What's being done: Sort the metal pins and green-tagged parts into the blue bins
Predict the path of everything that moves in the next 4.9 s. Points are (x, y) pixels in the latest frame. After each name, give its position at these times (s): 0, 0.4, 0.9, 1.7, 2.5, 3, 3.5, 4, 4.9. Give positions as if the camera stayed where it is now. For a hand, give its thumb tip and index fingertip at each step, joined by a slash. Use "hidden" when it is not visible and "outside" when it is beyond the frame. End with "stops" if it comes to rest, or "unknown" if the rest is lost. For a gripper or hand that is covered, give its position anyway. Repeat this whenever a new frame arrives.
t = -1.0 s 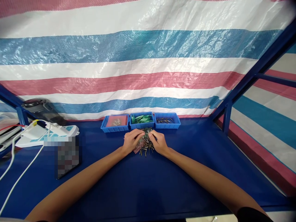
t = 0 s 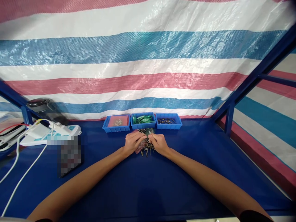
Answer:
left hand: (145, 137)/(146, 137) (145, 137)/(148, 135) (141, 134)/(144, 131) (144, 135)/(146, 133) (146, 136)/(147, 134) (146, 136)/(146, 134) (145, 135)/(145, 134) (145, 135)/(145, 134) (144, 136)/(147, 132)
right hand: (149, 135)/(151, 144) (149, 134)/(152, 145) (149, 135)/(149, 144) (150, 134)/(147, 136) (151, 133)/(149, 135) (151, 134)/(149, 135) (150, 135)/(148, 137) (150, 136)/(148, 137) (150, 136)/(147, 132)

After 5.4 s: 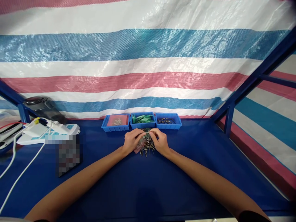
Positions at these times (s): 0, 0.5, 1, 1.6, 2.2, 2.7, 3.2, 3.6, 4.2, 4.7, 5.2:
left hand: (144, 134)/(145, 134) (142, 134)/(145, 132) (144, 135)/(145, 132) (142, 133)/(145, 130) (141, 134)/(143, 129) (140, 132)/(144, 130) (128, 126)/(131, 123) (127, 126)/(132, 123) (125, 125)/(134, 124) (135, 122)/(135, 117) (138, 142)/(139, 136)
right hand: (151, 133)/(148, 134) (148, 135)/(150, 141) (148, 136)/(146, 137) (149, 135)/(152, 143) (146, 139)/(144, 141) (156, 121)/(154, 120) (158, 126)/(153, 120) (157, 127)/(154, 122) (159, 126)/(153, 123) (152, 132)/(153, 133) (151, 138)/(153, 137)

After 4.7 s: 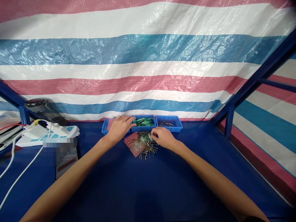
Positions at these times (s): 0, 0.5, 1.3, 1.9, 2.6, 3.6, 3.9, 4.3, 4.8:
small green circuit board with metal pins: hidden hidden hidden (153, 142) (147, 134) (146, 136) stops
left hand: (135, 125)/(135, 119) (138, 144)/(139, 138) (147, 140)/(147, 140) (147, 140)/(147, 141) (143, 136)/(144, 136) (145, 136)/(145, 136) (143, 138)/(144, 137) (141, 137)/(142, 135) (144, 138)/(145, 133)
right hand: (152, 135)/(153, 136) (151, 141)/(153, 140) (152, 150)/(157, 145) (154, 150)/(156, 147) (149, 135)/(147, 132) (148, 137)/(147, 142) (146, 138)/(150, 146) (147, 138)/(151, 145) (148, 139)/(146, 138)

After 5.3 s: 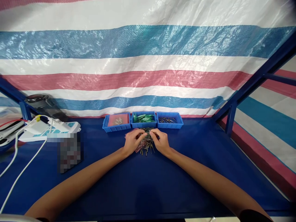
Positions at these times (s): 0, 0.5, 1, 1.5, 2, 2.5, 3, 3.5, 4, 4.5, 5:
right hand: (151, 133)/(149, 135) (148, 134)/(150, 141) (149, 134)/(146, 132) (150, 133)/(148, 134) (147, 135)/(147, 139) (148, 136)/(145, 133) (151, 132)/(149, 132) (149, 134)/(149, 139) (148, 137)/(145, 138) (149, 135)/(146, 136) (150, 135)/(147, 135)

